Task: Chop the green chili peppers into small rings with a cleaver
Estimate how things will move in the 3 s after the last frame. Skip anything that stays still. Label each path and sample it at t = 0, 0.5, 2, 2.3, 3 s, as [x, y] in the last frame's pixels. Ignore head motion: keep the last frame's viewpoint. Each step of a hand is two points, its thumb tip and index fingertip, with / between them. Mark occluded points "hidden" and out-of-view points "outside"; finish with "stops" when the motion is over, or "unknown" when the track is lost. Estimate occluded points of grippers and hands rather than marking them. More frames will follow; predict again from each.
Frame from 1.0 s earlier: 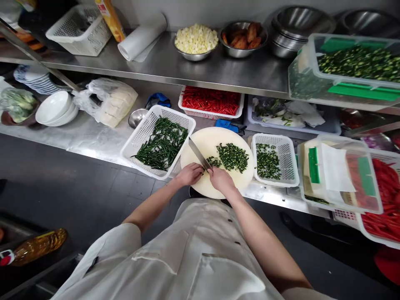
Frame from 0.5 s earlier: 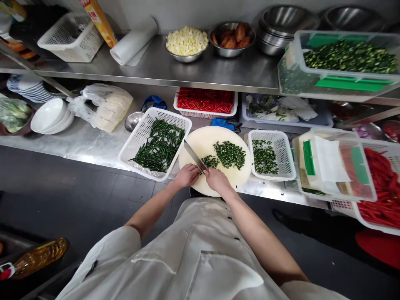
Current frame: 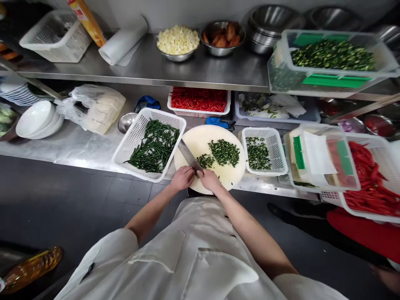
steel cleaver: [189, 157] [247, 149] [238, 166] [276, 155] [267, 156]
large pile of chopped green chili rings: [224, 152] [224, 152] [225, 147] [268, 133] hidden
small pile of chopped green chili rings: [204, 161] [206, 160] [228, 158] [228, 158] [223, 157]
left hand: [193, 175]/[195, 175] [217, 183]/[216, 165] [236, 144]/[232, 139] [276, 130]/[276, 125] [234, 164]/[234, 162]
right hand: [198, 172]/[199, 176] [248, 165]/[245, 173] [240, 172]/[241, 178] [277, 166]/[274, 172] [270, 170]/[267, 177]

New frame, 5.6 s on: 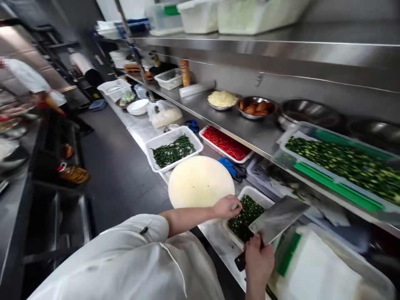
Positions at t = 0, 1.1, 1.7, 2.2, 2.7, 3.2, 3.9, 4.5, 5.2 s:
steel cleaver: [277, 221] [222, 194] [216, 190] [213, 193] [201, 206] [196, 192] [197, 193] [224, 201] [224, 205]
handful of whole green chili peppers: hidden hidden [174, 146] [204, 180] [201, 182] [200, 182] [202, 183] [199, 180] [198, 179]
left hand: [240, 210]/[241, 210] [179, 168]/[185, 158] [173, 149]/[178, 143] [197, 184]/[208, 181] [199, 177]/[204, 167] [194, 177]/[198, 173] [207, 178]/[211, 172] [211, 181]/[212, 171] [208, 191]/[215, 178]
right hand: [255, 235]/[250, 237] [213, 205]/[213, 209] [210, 203]/[210, 206] [207, 206]/[205, 212] [211, 222]/[210, 222] [207, 201]/[208, 205] [205, 199]/[206, 203] [218, 217]/[219, 217] [215, 220]/[218, 217]

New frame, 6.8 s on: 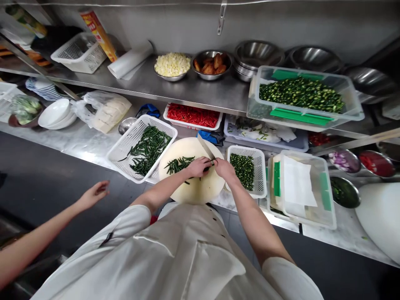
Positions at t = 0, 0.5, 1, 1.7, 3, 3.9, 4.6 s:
left hand: [208, 172]/[211, 167] [206, 171]/[208, 167] [195, 118]/[196, 124] [201, 172]/[204, 169] [187, 148]/[190, 153] [204, 169]/[206, 162] [206, 169]/[210, 168]
right hand: [215, 161]/[216, 163] [212, 162]/[213, 164] [209, 162]/[211, 164] [207, 165]/[209, 167] [205, 164]/[205, 167] [215, 168]/[215, 169] [215, 169]/[216, 168]

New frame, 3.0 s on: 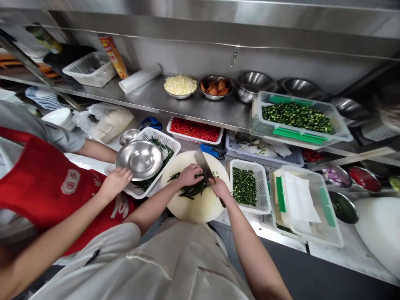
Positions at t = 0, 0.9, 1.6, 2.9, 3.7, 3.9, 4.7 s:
steel cleaver: [204, 165] [211, 169] [213, 169] [213, 168] [205, 163] [204, 165] [200, 165]
handful of whole green chili peppers: [191, 185] [185, 179] [187, 178] [187, 179] [185, 178] stops
left hand: [191, 161]/[193, 167] [208, 183]/[209, 176] [210, 183]/[213, 182] [209, 187]/[212, 181] [206, 188]/[209, 182] [205, 187]/[208, 182] [202, 185]/[204, 183]
right hand: [209, 178]/[208, 181] [219, 183]/[218, 183] [219, 183]/[219, 182] [219, 183]/[219, 184] [213, 178]/[214, 180] [211, 178]/[212, 181] [207, 179]/[208, 182]

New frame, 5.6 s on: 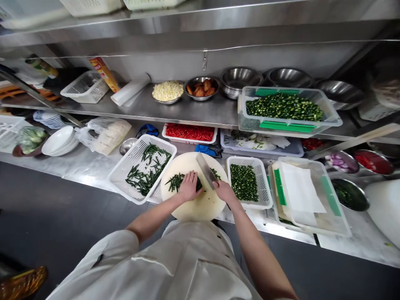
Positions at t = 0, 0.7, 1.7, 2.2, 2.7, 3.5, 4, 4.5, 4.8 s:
steel cleaver: [206, 170] [204, 168] [197, 167] [194, 166] [193, 167] [204, 170] [203, 168] [197, 164] [197, 166]
left hand: [202, 187]/[198, 171] [203, 187]/[203, 178] [200, 187]/[201, 184] [198, 188]/[198, 184] [195, 189]/[197, 186] [204, 184]/[202, 170] [203, 181]/[205, 179] [200, 185]/[202, 181] [200, 187]/[201, 182]
right hand: [214, 182]/[215, 186] [212, 182]/[213, 184] [204, 179]/[206, 182] [201, 180]/[203, 183] [200, 182]/[202, 184] [213, 184]/[214, 187] [213, 180]/[213, 183] [206, 177]/[207, 179] [204, 178]/[205, 180]

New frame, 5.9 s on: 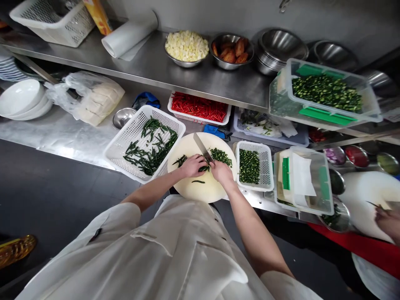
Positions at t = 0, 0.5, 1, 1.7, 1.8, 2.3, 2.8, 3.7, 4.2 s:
steel cleaver: [202, 148] [211, 149] [215, 150] [207, 147] [206, 148] [205, 146] [205, 143] [214, 153] [208, 148]
left hand: [205, 171]/[207, 166] [208, 170]/[206, 155] [214, 169]/[213, 154] [209, 169]/[210, 166] [209, 169]/[211, 166] [207, 169]/[208, 166] [207, 170]/[208, 166] [211, 166]/[211, 155] [210, 168]/[211, 166]
right hand: [211, 164]/[212, 166] [217, 162]/[216, 164] [221, 167]/[220, 168] [217, 163]/[217, 165] [215, 163]/[216, 165] [213, 163]/[214, 166] [211, 157]/[210, 161] [222, 168]/[222, 170] [216, 162]/[216, 165]

